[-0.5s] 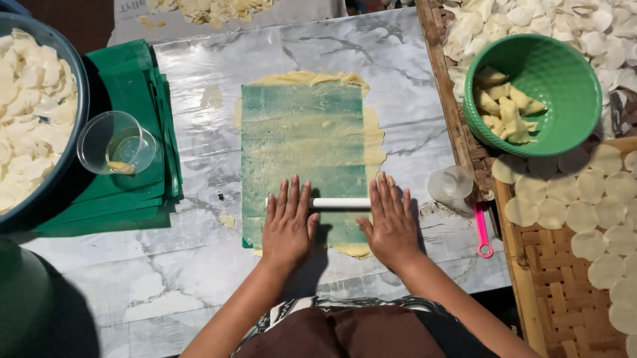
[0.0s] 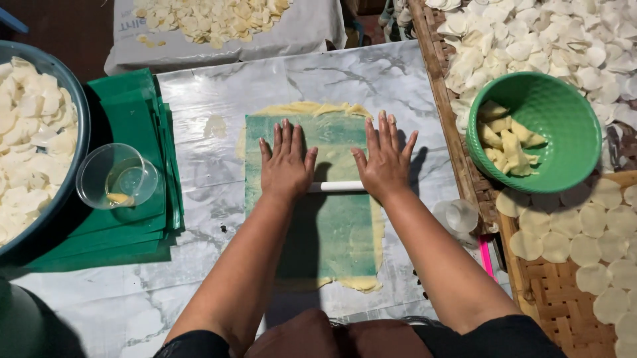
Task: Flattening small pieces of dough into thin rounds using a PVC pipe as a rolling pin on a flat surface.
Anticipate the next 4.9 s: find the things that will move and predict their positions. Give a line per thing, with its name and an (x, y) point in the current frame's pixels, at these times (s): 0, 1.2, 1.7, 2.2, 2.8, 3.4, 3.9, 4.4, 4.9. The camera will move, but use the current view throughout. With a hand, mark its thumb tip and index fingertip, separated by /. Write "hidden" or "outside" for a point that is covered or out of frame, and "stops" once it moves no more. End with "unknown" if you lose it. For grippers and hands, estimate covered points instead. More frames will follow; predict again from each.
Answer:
white PVC pipe: (336, 186) (322, 146) (321, 122) (321, 140) (327, 160) (320, 146) (316, 175) (306, 211) (313, 230)
left hand: (313, 148)/(296, 122) (293, 137)/(276, 108) (296, 91)/(277, 63) (296, 134)/(278, 106) (303, 162)/(291, 135) (299, 124)/(282, 99) (225, 205)/(218, 182) (246, 180)/(237, 158) (270, 242)/(269, 225)
right hand: (354, 148)/(370, 118) (347, 131)/(365, 102) (332, 88)/(352, 59) (334, 145)/(343, 114) (340, 173)/(358, 139) (330, 132)/(348, 99) (356, 190)/(348, 176) (336, 196)/(340, 170) (326, 238)/(316, 219)

